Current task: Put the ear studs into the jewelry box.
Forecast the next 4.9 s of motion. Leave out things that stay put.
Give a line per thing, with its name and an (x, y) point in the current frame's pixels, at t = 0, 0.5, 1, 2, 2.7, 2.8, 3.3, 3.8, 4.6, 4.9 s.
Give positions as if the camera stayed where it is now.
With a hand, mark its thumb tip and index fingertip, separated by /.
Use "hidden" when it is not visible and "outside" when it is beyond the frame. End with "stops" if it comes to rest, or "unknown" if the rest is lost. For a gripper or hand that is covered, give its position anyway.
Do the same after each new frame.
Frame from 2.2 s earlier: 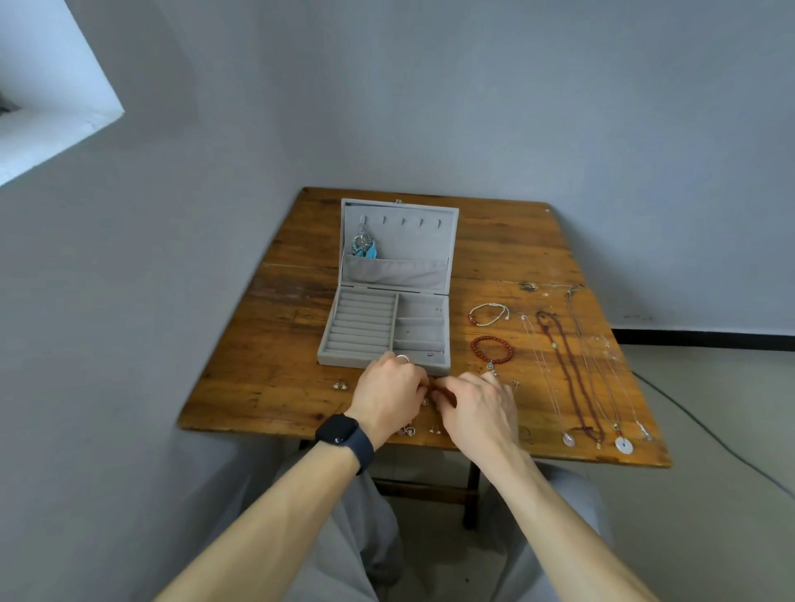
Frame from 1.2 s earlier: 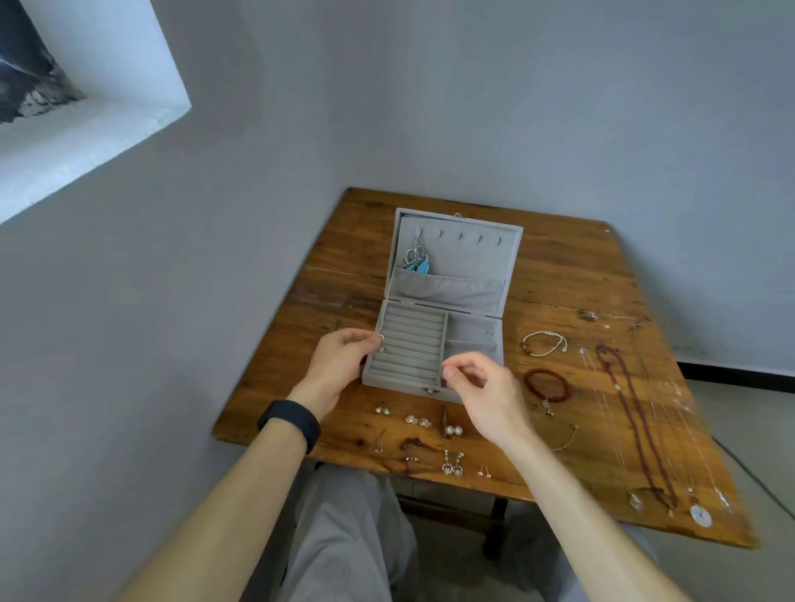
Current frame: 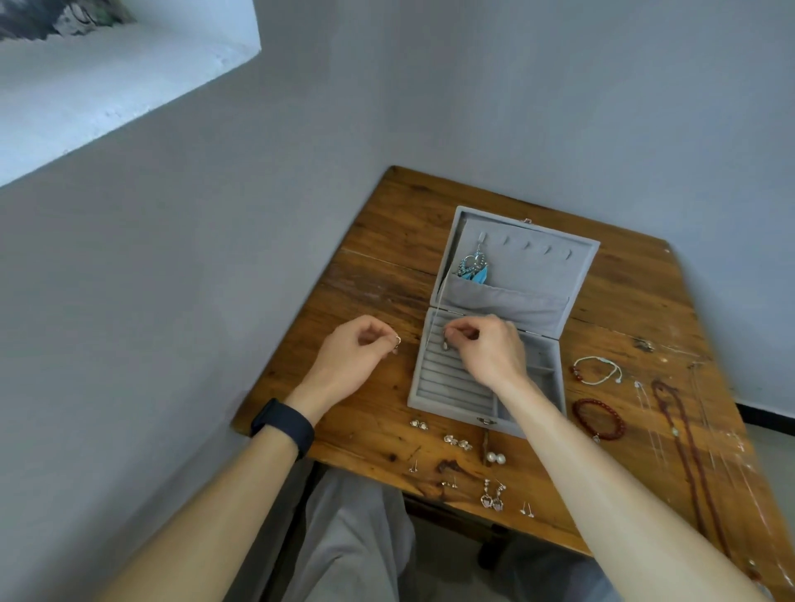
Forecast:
silver drop earring with round pendant: (396, 346) (392, 350) (401, 348) (443, 330) stops
left hand: (394, 334)/(398, 334) (392, 337)/(395, 340) (402, 335)/(405, 338) (442, 317)/(442, 317) (446, 320)/(430, 307) (445, 316)/(434, 305) (440, 324)/(446, 317) (436, 334)/(447, 309) (513, 353)/(514, 331) (506, 366)/(502, 352)
right hand: (447, 325)/(445, 324) (445, 318)/(445, 319) (448, 315)/(447, 314) (511, 374)/(510, 378) (507, 378)/(510, 380) (507, 378)/(510, 380) (512, 383)/(512, 370) (510, 388)/(515, 362) (546, 369)/(537, 354) (545, 377)/(544, 369)

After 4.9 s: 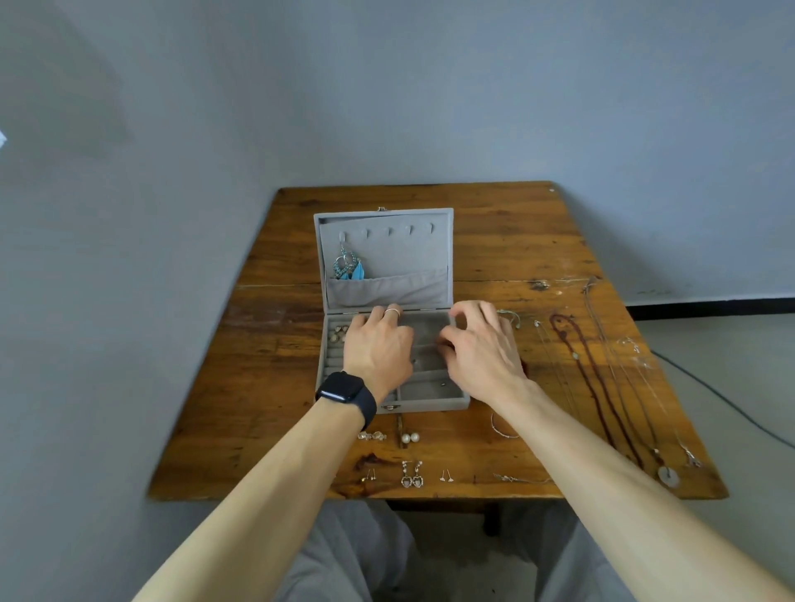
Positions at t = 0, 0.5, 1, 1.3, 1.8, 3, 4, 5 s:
silver dangling ring earring: (419, 477) (419, 477) (419, 477) (419, 477) (419, 477) (403, 445) (388, 345) (389, 335)
silver dangling ring earring: (406, 477) (406, 477) (406, 477) (406, 477) (406, 477) (377, 443) (299, 380) (294, 378)
left hand: (407, 348)/(403, 335) (401, 347)/(393, 340) (402, 350)/(400, 335) (362, 361)/(371, 340) (383, 455)/(390, 435) (376, 422)/(374, 415) (293, 367)/(297, 357) (287, 362)/(294, 356)
right hand: (446, 346)/(447, 339) (451, 355)/(450, 341) (452, 356)/(449, 341) (443, 378)/(436, 364) (433, 473)/(432, 454) (412, 440)/(409, 427) (386, 334)/(384, 330) (381, 321)/(384, 322)

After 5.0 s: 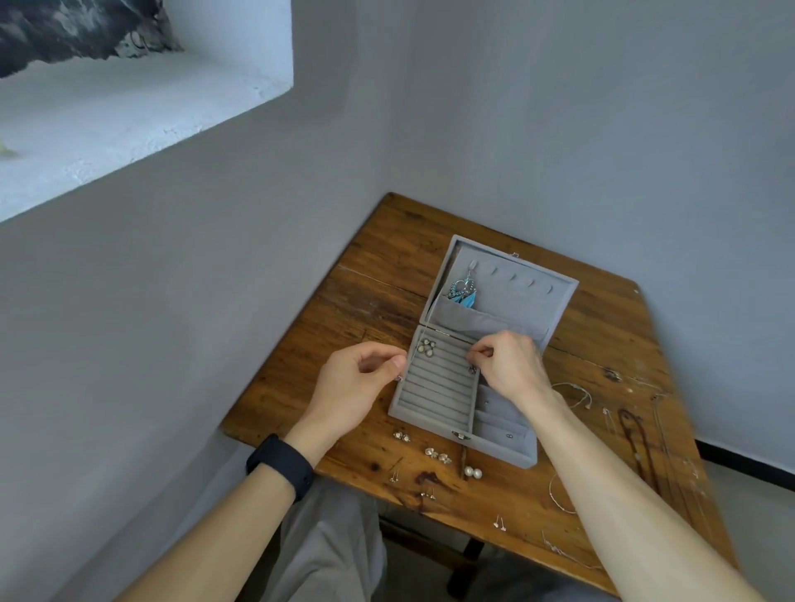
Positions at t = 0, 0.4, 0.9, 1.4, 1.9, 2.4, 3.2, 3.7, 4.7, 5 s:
silver dangling ring earring: (402, 375) (458, 376) (468, 373) (468, 366) stops
left hand: (402, 358)/(409, 354) (462, 364)/(462, 364) (479, 357)/(475, 359) (477, 347)/(473, 352) (478, 347)/(475, 349) (471, 346)/(475, 341) (470, 348)/(454, 350) (468, 349)/(458, 358) (469, 352)/(462, 357) (483, 347)/(475, 350)
right hand: (470, 352)/(470, 353) (522, 402)/(534, 383) (522, 413)/(526, 403) (524, 416)/(525, 407) (523, 417)/(523, 410) (523, 417)/(524, 411) (524, 418)/(525, 410) (523, 419)/(525, 410) (526, 419)/(526, 403) (524, 420)/(527, 400)

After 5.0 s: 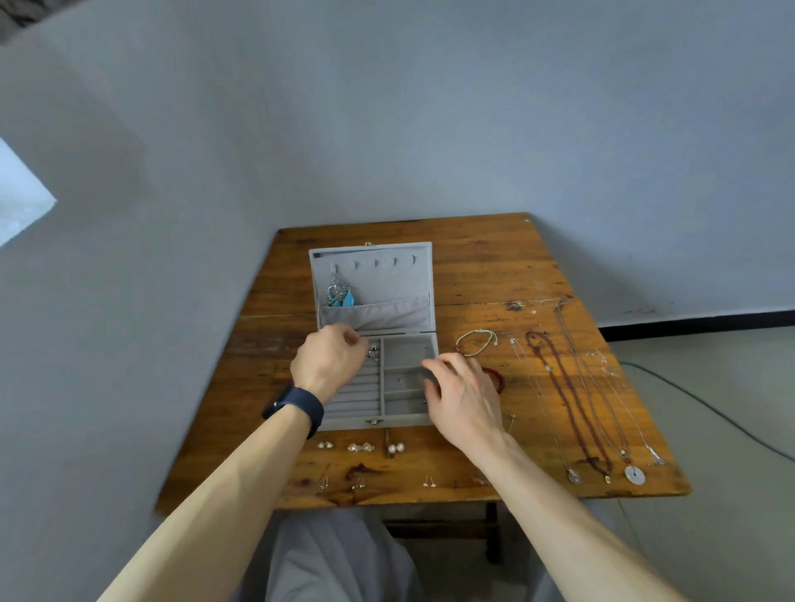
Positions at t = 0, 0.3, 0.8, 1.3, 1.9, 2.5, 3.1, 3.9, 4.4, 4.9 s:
ornate silver ear stud: (368, 447) (368, 447) (367, 437) (367, 426) (339, 390) (322, 378) stops
ornate silver ear stud: (353, 448) (353, 448) (338, 428) (322, 408) (271, 405) (277, 403) (276, 403) (277, 402) (278, 403) (275, 391)
left hand: (363, 336)/(361, 341) (351, 404)/(354, 398) (352, 436)/(357, 421) (316, 412)/(323, 400) (263, 396)/(265, 390) (274, 403)/(275, 396) (274, 404)/(276, 398) (277, 404)/(277, 396) (278, 405)/(278, 398) (276, 390)/(275, 383)
right hand: (429, 382)/(428, 363) (398, 426)/(397, 409) (366, 455)/(368, 436) (368, 432)/(366, 420) (347, 386)/(340, 377) (327, 370)/(324, 372) (325, 368)/(324, 369) (322, 370)/(324, 362) (324, 369)/(322, 364) (370, 384)/(371, 368)

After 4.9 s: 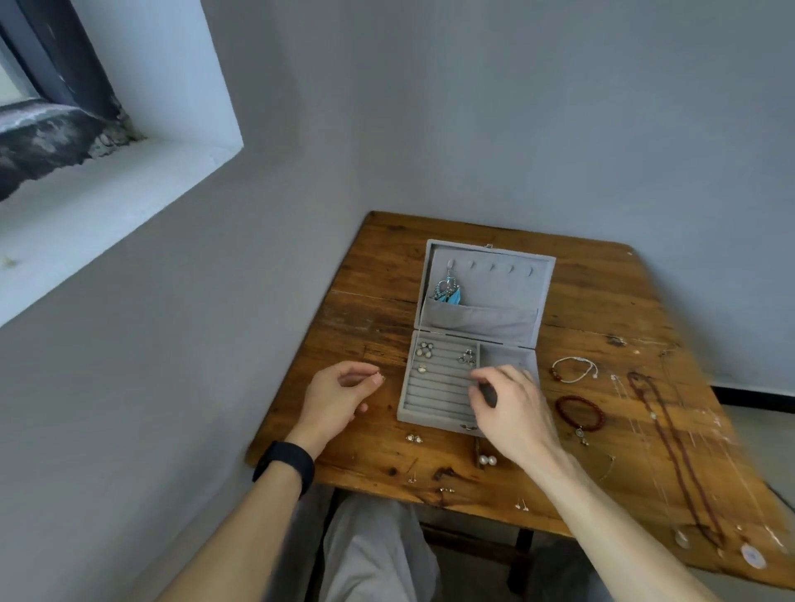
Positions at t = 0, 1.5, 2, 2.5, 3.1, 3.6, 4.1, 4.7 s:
ornate silver ear stud: (380, 374) (433, 365) hidden hidden (428, 370) stops
pearl ear stud: (492, 460) (492, 460) (492, 460) (492, 460) (492, 460) (492, 460) (498, 451) (485, 370)
pearl ear stud: (483, 459) (483, 459) (483, 459) (483, 459) (483, 459) (483, 459) (472, 445) (379, 385)
left hand: (381, 373)/(379, 365) (435, 359)/(434, 356) (419, 387)/(431, 362) (424, 392)/(432, 364) (403, 402)/(416, 381) (484, 461)/(480, 432) (475, 444)/(474, 437) (380, 388)/(380, 380)
right hand: (473, 390)/(473, 373) (500, 412)/(519, 378) (502, 412)/(521, 376) (505, 412)/(519, 378) (510, 441)/(521, 411) (501, 470)/(500, 445) (503, 458)/(499, 445) (488, 373)/(485, 365)

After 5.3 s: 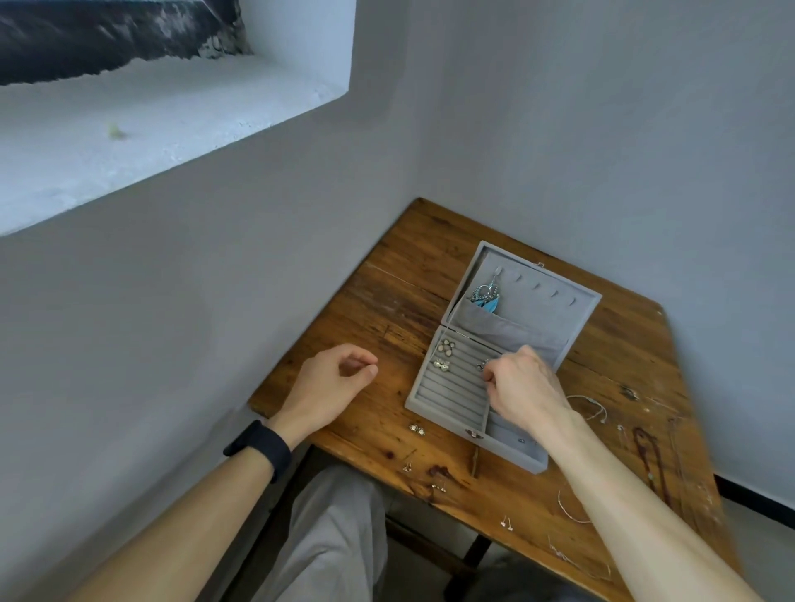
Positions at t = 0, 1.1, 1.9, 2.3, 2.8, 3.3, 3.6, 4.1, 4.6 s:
pearl ear stud: (375, 365) (468, 372) (481, 384) stops
left hand: (376, 364)/(377, 360) (472, 373)/(473, 368) (491, 381)/(489, 376) (488, 381)/(494, 370) (460, 364)/(472, 355) (459, 381)/(489, 368) (458, 379)/(486, 364) (410, 425)/(414, 410) (409, 420)/(411, 415)
right hand: (491, 377)/(486, 371) (515, 429)/(530, 402) (508, 468)/(541, 426) (520, 466)/(546, 427) (511, 462)/(542, 426) (511, 464)/(542, 426) (518, 465)/(543, 428) (447, 451)/(446, 430) (421, 438)/(425, 418)

